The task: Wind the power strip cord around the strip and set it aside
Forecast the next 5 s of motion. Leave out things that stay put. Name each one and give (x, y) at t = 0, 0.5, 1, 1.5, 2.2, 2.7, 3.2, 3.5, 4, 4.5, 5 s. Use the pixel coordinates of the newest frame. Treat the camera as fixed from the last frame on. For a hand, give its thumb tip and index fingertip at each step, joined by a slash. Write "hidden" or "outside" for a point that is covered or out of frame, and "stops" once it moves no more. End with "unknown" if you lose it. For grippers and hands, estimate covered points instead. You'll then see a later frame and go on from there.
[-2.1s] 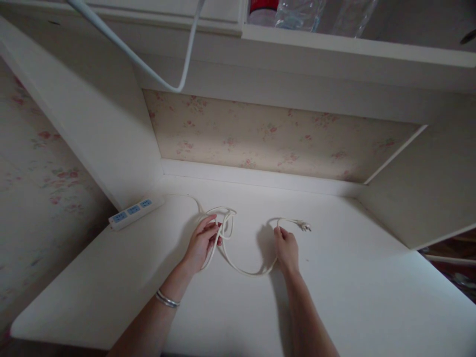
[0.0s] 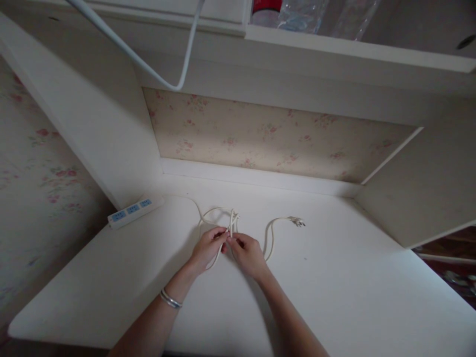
white power cord with plug: (231, 228) (234, 229) (233, 230) (230, 228) (237, 227) (237, 229) (237, 227) (241, 234) (241, 228) (238, 230) (225, 227)
left hand: (230, 232)/(232, 236) (232, 240)/(234, 244) (232, 240)/(235, 245) (235, 239)/(235, 248) (231, 244)/(232, 241) (235, 245)/(233, 239) (235, 244)/(235, 237) (234, 248)/(232, 237) (233, 237)/(231, 241) (235, 238)/(231, 247) (234, 238)/(235, 248)
right hand: (232, 238)/(227, 245) (265, 187)/(261, 194) (261, 197)/(256, 197) (237, 247)/(232, 242) (261, 206)/(254, 213) (241, 230)/(241, 234) (235, 231)/(232, 248) (280, 215)/(272, 224) (296, 207)/(297, 221) unknown

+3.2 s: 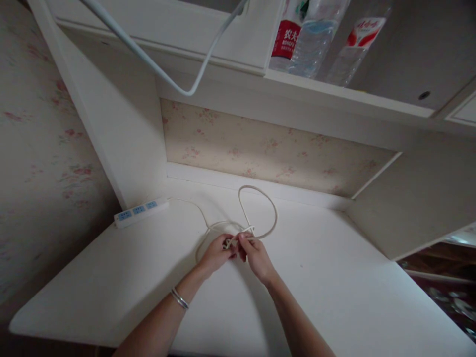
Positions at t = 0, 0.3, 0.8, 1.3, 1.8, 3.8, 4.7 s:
white power cord with plug: (241, 231) (246, 237) (244, 232) (241, 235) (228, 232) (230, 234) (231, 232)
left hand: (238, 247)/(238, 241) (237, 251)/(234, 241) (237, 241)/(234, 245) (239, 241)/(235, 250) (238, 242)/(237, 252) (219, 227)/(221, 231) (224, 229)/(225, 235)
right hand: (241, 234)/(237, 249) (284, 220)/(277, 227) (295, 215)/(296, 228) unknown

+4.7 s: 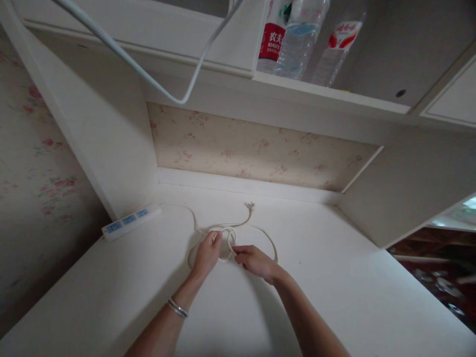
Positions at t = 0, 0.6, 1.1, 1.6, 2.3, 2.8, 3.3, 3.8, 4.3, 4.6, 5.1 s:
white power strip with blue sockets: (132, 221) (132, 221) (132, 221) (132, 221) (132, 221) (132, 221) (139, 221) (144, 226) (186, 222) (215, 231) (227, 241)
white power cord with plug: (229, 236) (234, 244) (233, 233) (251, 240) (255, 244) (270, 240) (272, 246) (277, 243) (292, 231) (301, 232) (287, 233)
left hand: (221, 233)/(223, 239) (213, 231)/(216, 235) (217, 234)/(217, 242) (249, 277)/(247, 276) (275, 283)/(281, 272) (302, 258)/(299, 263) (156, 234)/(156, 218) (147, 234)/(138, 231) (193, 229)/(185, 222) (222, 245)/(214, 229) (229, 252)/(229, 226)
right hand: (235, 256)/(230, 260) (301, 229)/(297, 241) (366, 198)/(357, 202) (350, 223)/(346, 225) (319, 231)/(318, 232) (325, 228)/(327, 225) (315, 234)/(311, 231) (274, 288)/(265, 287) (307, 251)/(301, 247) (270, 219)/(275, 201) (227, 249)/(219, 247)

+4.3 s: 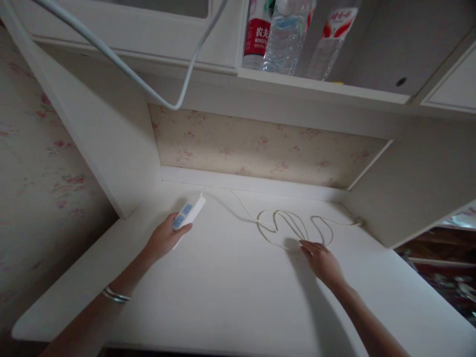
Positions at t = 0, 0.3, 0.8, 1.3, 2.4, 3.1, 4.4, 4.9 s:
white power strip with blue sockets: (184, 216) (209, 226) (221, 235) (221, 243) (226, 240) (227, 245) (230, 269) (238, 281)
white power cord with plug: (290, 228) (295, 228) (282, 229) (289, 231) hidden (294, 252) (283, 257) (286, 260)
left hand: (189, 223)/(183, 217) (213, 238)/(207, 223) (220, 245)/(221, 220) (211, 249)/(225, 234) (215, 250)/(234, 221) (217, 251)/(235, 229) (226, 286)/(247, 246) (231, 294)/(264, 271)
right hand: (304, 248)/(298, 243) (262, 214)/(268, 197) (220, 242)/(213, 241) (233, 255)/(237, 249) unknown

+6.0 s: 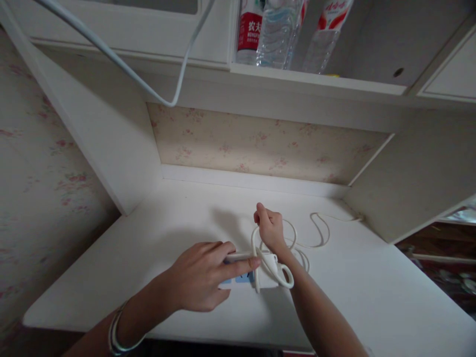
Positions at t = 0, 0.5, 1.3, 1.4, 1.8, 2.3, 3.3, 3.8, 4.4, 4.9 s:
white power strip with blue sockets: (236, 274) (235, 245) (227, 233) (230, 248) (233, 273) (226, 246) (237, 258) (232, 269) (218, 240) (208, 211)
white power cord with plug: (280, 260) (281, 238) (293, 243) (284, 244) (272, 261) (272, 253) (272, 238) (256, 256) (242, 227) (226, 214)
left hand: (223, 284)/(257, 263) (232, 257)/(242, 221) (218, 239)/(229, 218) (221, 254)/(238, 234) (225, 287)/(244, 264) (231, 263)/(233, 221) (229, 270)/(244, 246) (227, 288)/(239, 260) (224, 258)/(226, 222) (220, 217)/(204, 192)
right hand: (259, 205)/(256, 225) (246, 228)/(243, 236) (241, 229)/(249, 236) (241, 218)/(251, 225) (243, 213)/(247, 223) unknown

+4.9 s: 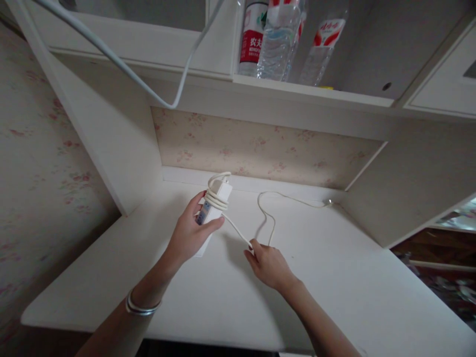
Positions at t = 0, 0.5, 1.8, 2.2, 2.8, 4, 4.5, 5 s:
white power strip with blue sockets: (210, 212) (220, 227) (250, 289) (242, 260) (235, 237) (259, 279) (260, 285) (269, 301)
white power cord with plug: (227, 216) (233, 222) (270, 285) (259, 260) (247, 229) (273, 276) (274, 285) (286, 303)
left hand: (221, 218)/(206, 193) (218, 234)/(219, 214) (246, 301)/(252, 279) (237, 271)/(245, 236) (233, 243)/(237, 215) (251, 282)/(258, 270) (248, 286)/(257, 286) (259, 295)/(272, 297)
right hand: (248, 253)/(251, 253) (246, 253)/(257, 260) (250, 216)/(255, 235) unknown

